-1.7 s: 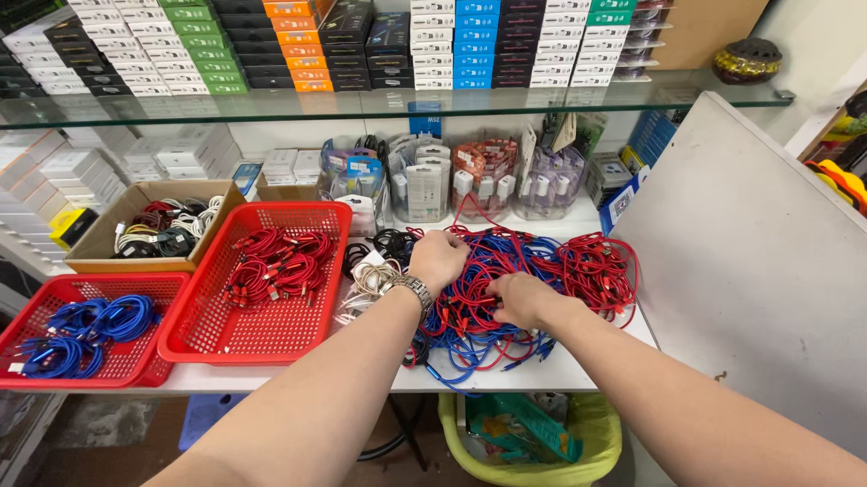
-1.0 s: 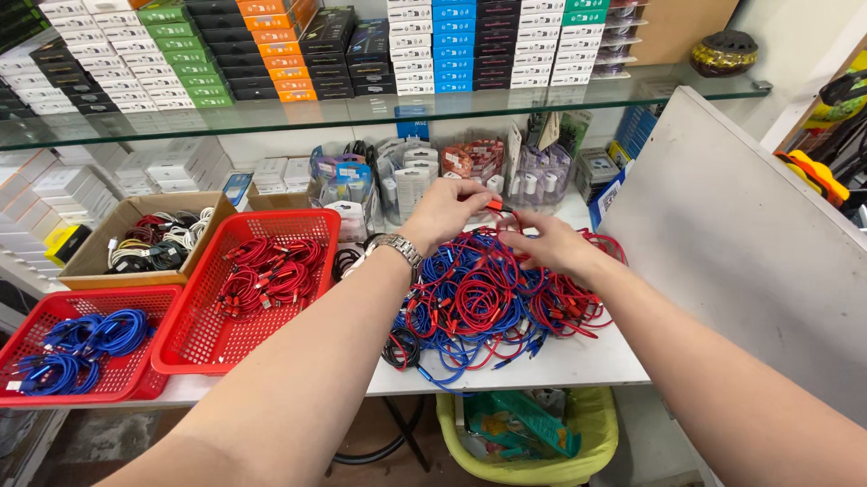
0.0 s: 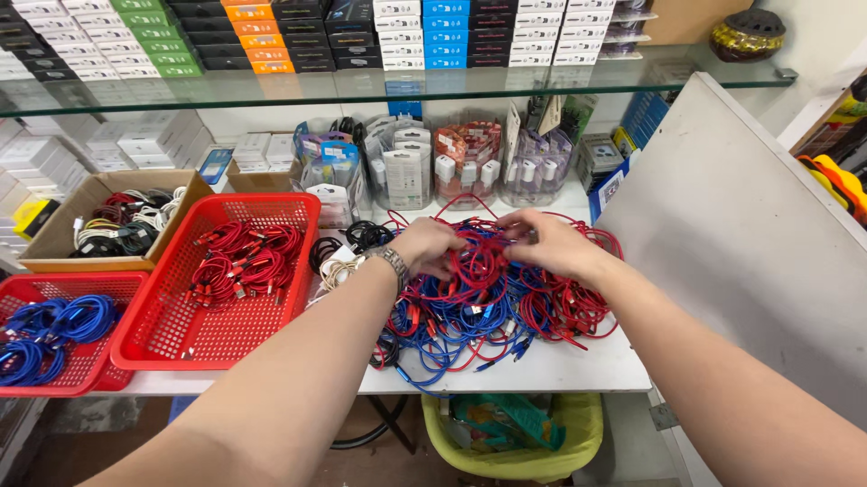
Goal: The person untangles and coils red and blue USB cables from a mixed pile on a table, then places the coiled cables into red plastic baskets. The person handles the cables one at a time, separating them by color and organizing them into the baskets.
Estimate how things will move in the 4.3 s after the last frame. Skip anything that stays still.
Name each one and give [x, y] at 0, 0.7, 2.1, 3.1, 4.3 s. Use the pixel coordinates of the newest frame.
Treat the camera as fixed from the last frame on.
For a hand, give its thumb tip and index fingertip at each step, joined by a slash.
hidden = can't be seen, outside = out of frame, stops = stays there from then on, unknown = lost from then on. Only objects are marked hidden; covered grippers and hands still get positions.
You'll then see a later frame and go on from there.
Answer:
looped red USB cable: [478, 257] [571, 256] hidden hidden hidden
blue USB cable: hidden hidden [462, 194] [403, 211] [397, 251]
left hand: [466, 243]/[464, 249] [471, 247]/[468, 244] [465, 252]/[469, 232] [310, 164]/[320, 181] [362, 236]/[374, 240]
right hand: [507, 252]/[504, 229] [591, 242]/[599, 224] [466, 120]/[446, 143] [542, 176]/[522, 182] [447, 214]/[442, 216]

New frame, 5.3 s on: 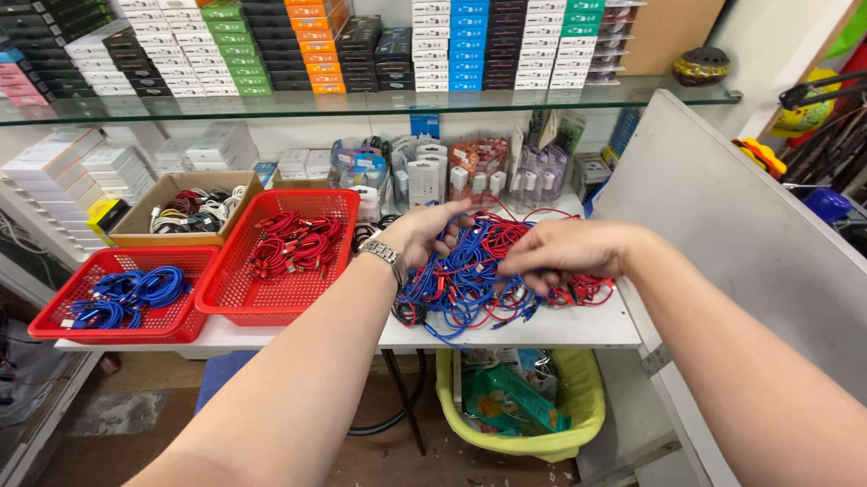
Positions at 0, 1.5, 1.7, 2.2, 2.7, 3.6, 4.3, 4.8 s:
blue USB cable: [474, 250] [524, 233] [520, 250] [464, 240] [495, 186] [501, 218] [476, 229] [502, 205]
left hand: [472, 209]/[473, 227] [463, 191]/[473, 208] [475, 195]/[484, 212] [488, 197]/[496, 226] [446, 198]/[456, 229] [481, 188]/[495, 203] [477, 158]/[496, 171] [493, 161]/[512, 177]
right hand: [508, 271]/[507, 288] [543, 232]/[546, 260] [540, 249]/[513, 266] [519, 282]/[510, 258] [558, 172]/[550, 183] [514, 211]/[492, 233] [497, 265]/[478, 283] [544, 212]/[539, 221]

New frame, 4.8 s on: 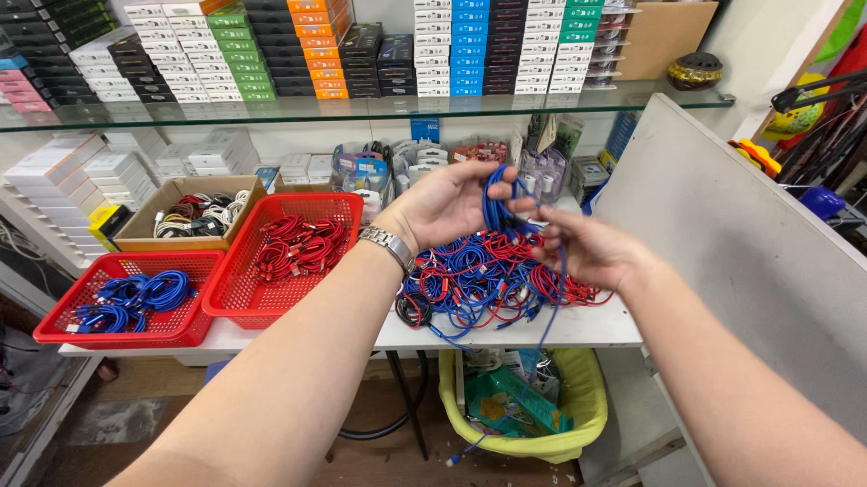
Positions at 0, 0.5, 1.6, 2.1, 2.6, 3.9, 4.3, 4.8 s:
blue USB cable: [501, 203] [508, 210] [509, 253] [500, 214] [496, 253] [519, 235] [543, 251] [481, 281]
left hand: [491, 159]/[510, 175] [499, 200]/[508, 227] [525, 227]/[521, 254] [512, 174]/[519, 188] [509, 234]/[503, 256] [527, 206]/[531, 226] [535, 247]/[540, 241] [483, 264]/[468, 246]
right hand: [542, 209]/[537, 218] [543, 196]/[520, 214] [558, 219]/[564, 229] [506, 256]/[490, 263] [553, 226]/[542, 229] [535, 222]/[525, 222] [549, 233]/[541, 230] [496, 245]/[486, 249]

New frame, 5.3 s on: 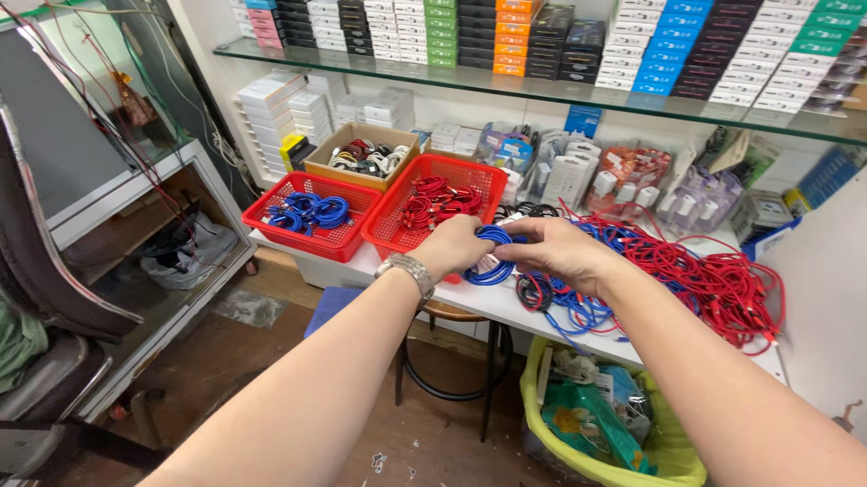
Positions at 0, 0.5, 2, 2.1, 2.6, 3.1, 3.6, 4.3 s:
blue USB cable: [489, 254] [409, 219] [321, 221] stops
left hand: [496, 245]/[487, 244] [415, 225]/[425, 207] [307, 218]/[307, 217] [306, 217]/[308, 217] [312, 198]/[311, 200] [335, 170]/[335, 172] [441, 170]/[443, 174] [621, 198]/[615, 202]
right hand: [498, 251]/[489, 237] [429, 218]/[429, 213] [335, 223]/[342, 215] [335, 223]/[341, 215] [328, 206]/[333, 207] [344, 173]/[352, 177] [441, 176]/[447, 190] [646, 244]/[645, 248]

